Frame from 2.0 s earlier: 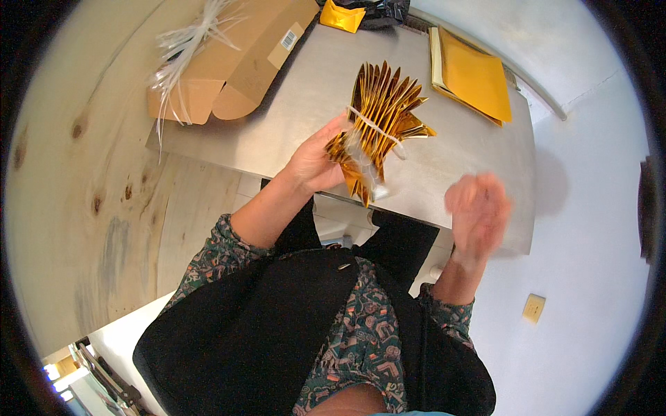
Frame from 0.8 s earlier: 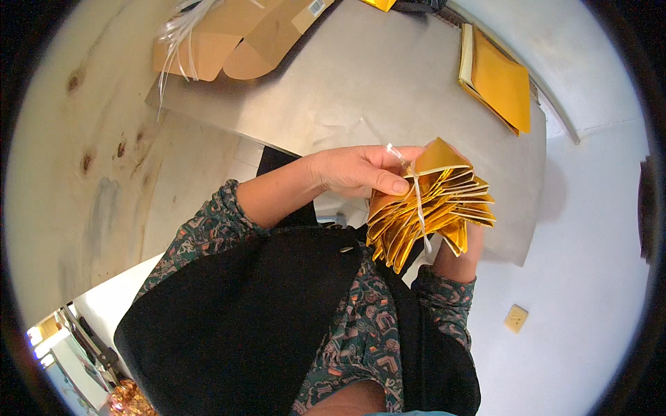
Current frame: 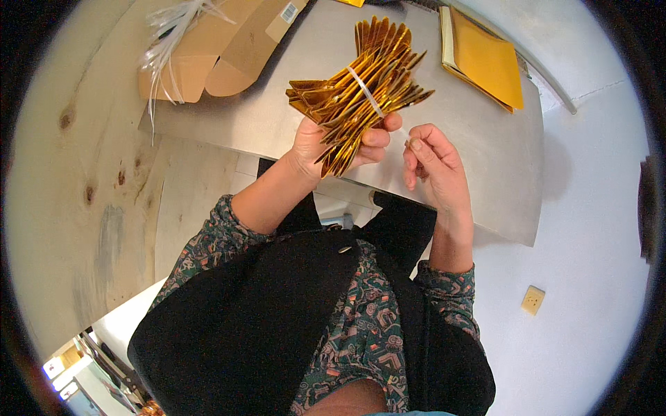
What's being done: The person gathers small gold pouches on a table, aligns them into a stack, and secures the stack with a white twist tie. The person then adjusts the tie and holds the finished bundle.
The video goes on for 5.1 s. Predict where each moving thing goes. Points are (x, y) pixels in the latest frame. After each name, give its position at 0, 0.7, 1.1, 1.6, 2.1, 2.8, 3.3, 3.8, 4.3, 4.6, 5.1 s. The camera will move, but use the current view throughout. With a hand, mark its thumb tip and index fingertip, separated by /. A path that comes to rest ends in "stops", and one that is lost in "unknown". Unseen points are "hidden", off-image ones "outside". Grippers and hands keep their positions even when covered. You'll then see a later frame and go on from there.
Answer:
bundle of gold foil pouches with white tie: (362, 94) (430, 218) (422, 198) (423, 196) (397, 117) (408, 138) (387, 143) (386, 145) (395, 132) (395, 133) (389, 136)
left hand: (330, 88)/(387, 98) (407, 208)/(446, 148) (395, 180)/(430, 128) (401, 196)/(435, 130) (356, 110)/(389, 94) (392, 134)/(401, 134) (375, 126)/(382, 114) (379, 114)/(393, 106) (373, 110)/(389, 103) (377, 119)/(389, 106) (394, 124)/(395, 110)
right hand: (416, 139)/(408, 145) (449, 124)/(435, 119) (443, 117)/(435, 127) (419, 121)/(413, 135) (449, 145)/(442, 142) (470, 119)/(459, 120) (430, 98)/(420, 104) (437, 87)/(424, 92) (452, 82)/(444, 86) (448, 84)/(438, 88) (440, 69)/(432, 77)

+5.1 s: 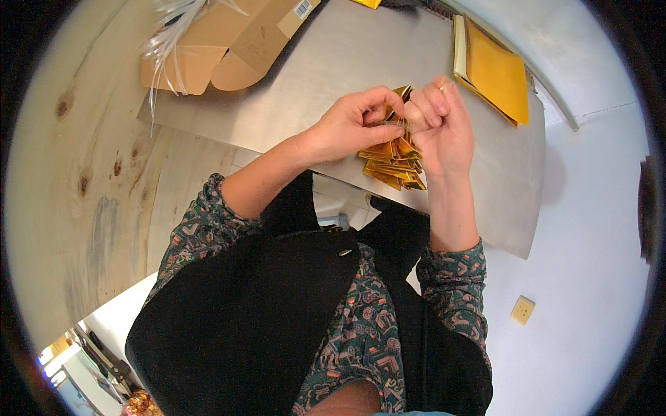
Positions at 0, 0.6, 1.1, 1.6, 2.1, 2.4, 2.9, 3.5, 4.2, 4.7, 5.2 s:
bundle of gold foil pouches with white tie: (395, 144) (391, 158) (386, 116) (398, 145) (403, 131) (398, 126) (388, 140) (400, 159) (399, 165) (415, 168) (419, 168)
left hand: (400, 131)/(402, 117) (406, 138)/(411, 143) (363, 79)/(376, 88) (384, 120)/(388, 138) (386, 116)/(381, 125) (374, 121)/(372, 120) (374, 141)/(387, 128) (406, 135)/(392, 143) (413, 144)/(402, 154) (400, 158)/(423, 145) (412, 146)/(423, 139)
right hand: (452, 81)/(444, 88) (408, 49)/(399, 55) (422, 129)/(417, 100) (416, 156)/(400, 125) (407, 171)/(419, 121) (410, 154)/(426, 107) (375, 167)/(398, 104) (426, 172)/(427, 119) (406, 163)/(416, 143) (434, 157)/(431, 147) (431, 156)/(426, 146)

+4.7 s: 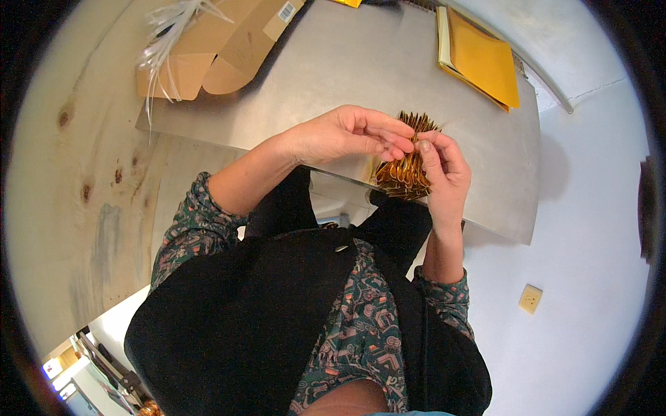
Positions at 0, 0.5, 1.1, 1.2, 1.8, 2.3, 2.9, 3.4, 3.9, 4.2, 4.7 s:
left hand: (389, 147)/(411, 134) (401, 136)/(411, 128) (375, 95)/(416, 119) (369, 89)/(415, 117) (392, 104)/(414, 116) (382, 99)/(396, 110) (393, 135)/(396, 128) (373, 112)/(376, 121) (368, 107)/(369, 117) (350, 97)/(351, 106) (396, 104)/(398, 115)
right hand: (424, 144)/(421, 135) (420, 143)/(415, 134) (406, 148)/(413, 131) (408, 148)/(416, 128) (410, 139)/(410, 133) (412, 133)/(411, 133) (407, 129)/(407, 124) (394, 143)/(388, 134) (403, 146)/(402, 141) (403, 146)/(402, 143) (429, 124)/(411, 148)

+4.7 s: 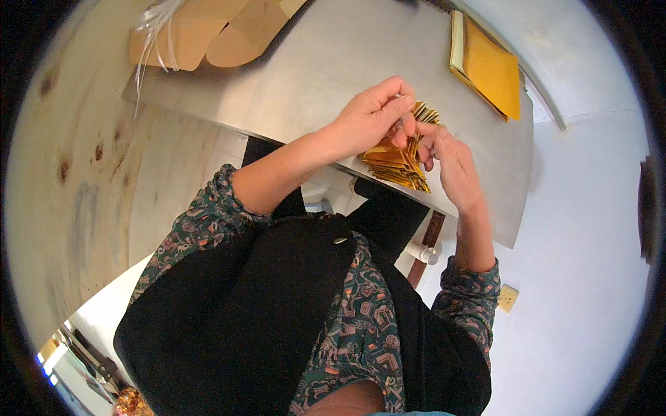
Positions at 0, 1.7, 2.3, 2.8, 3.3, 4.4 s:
bundle of gold foil pouches with white tie: (402, 150) (397, 160) (395, 168) (392, 170) (383, 165) (369, 160)
left hand: (411, 101)/(411, 113) (381, 144)/(380, 144) (389, 164)/(392, 164) (389, 186)/(399, 181) (376, 185)/(385, 180) (369, 179)/(369, 173)
right hand: (440, 127)/(417, 146) (430, 127)/(413, 127) (419, 127)/(398, 134) (435, 136)/(409, 139) (434, 144)/(417, 164) (428, 180)/(417, 206)

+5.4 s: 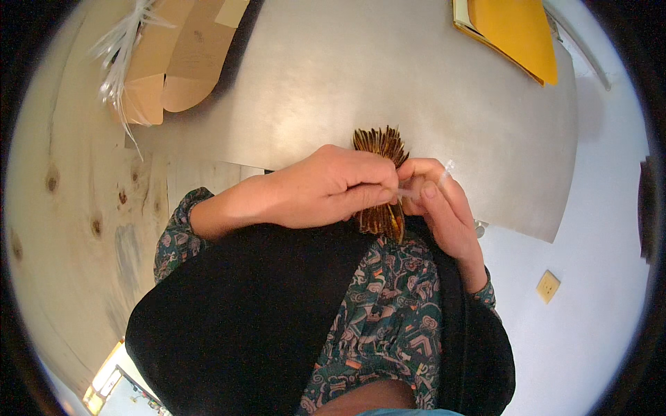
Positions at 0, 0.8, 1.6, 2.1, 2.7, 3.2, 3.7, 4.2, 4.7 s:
bundle of gold foil pouches with white tie: (379, 183) (383, 165) (387, 135) (394, 133) (391, 135) (395, 131) (395, 120) (389, 138) (398, 129)
left hand: (388, 195)/(386, 198) (387, 152)/(397, 144) (409, 125)/(405, 137) (418, 120)/(413, 133) (416, 121)/(414, 137) (416, 115)/(416, 130) (404, 125)/(411, 121) (398, 111)/(410, 106) (398, 121)/(415, 110)
right hand: (424, 177)/(397, 173) (359, 125)/(324, 100) (421, 140)/(421, 104) (420, 132)/(424, 128) (425, 125)/(425, 103) (426, 128)/(424, 121) (431, 124)/(425, 116) (415, 116)/(403, 107) (419, 115)/(414, 114)

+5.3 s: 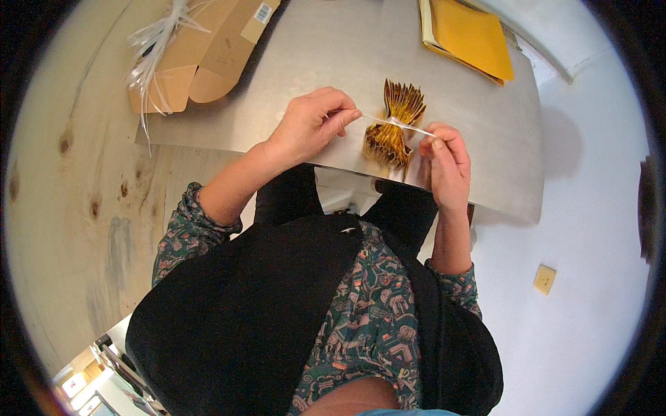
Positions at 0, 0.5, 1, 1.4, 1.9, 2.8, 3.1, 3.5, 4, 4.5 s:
bundle of gold foil pouches with white tie: (393, 126) (385, 136) (373, 133) (374, 133) (401, 134) (363, 137) (363, 144) (371, 144) (367, 130) (368, 138)
left hand: (355, 114)/(349, 119) (368, 102)/(367, 121) (324, 93)/(328, 111) (327, 94)/(335, 112) (353, 133)/(357, 143) (370, 127)/(366, 113) (376, 128)/(372, 116) (377, 133)/(375, 124) (371, 122)/(360, 117) (367, 121)/(369, 110)
right hand: (434, 139)/(427, 135) (427, 129)/(418, 132) (420, 133)/(413, 138) (419, 130)/(412, 135) (449, 124)/(445, 129) (400, 123)/(396, 118) (385, 113)/(384, 108) (389, 127)/(380, 101) (400, 132)/(398, 126) (393, 124)/(388, 114)

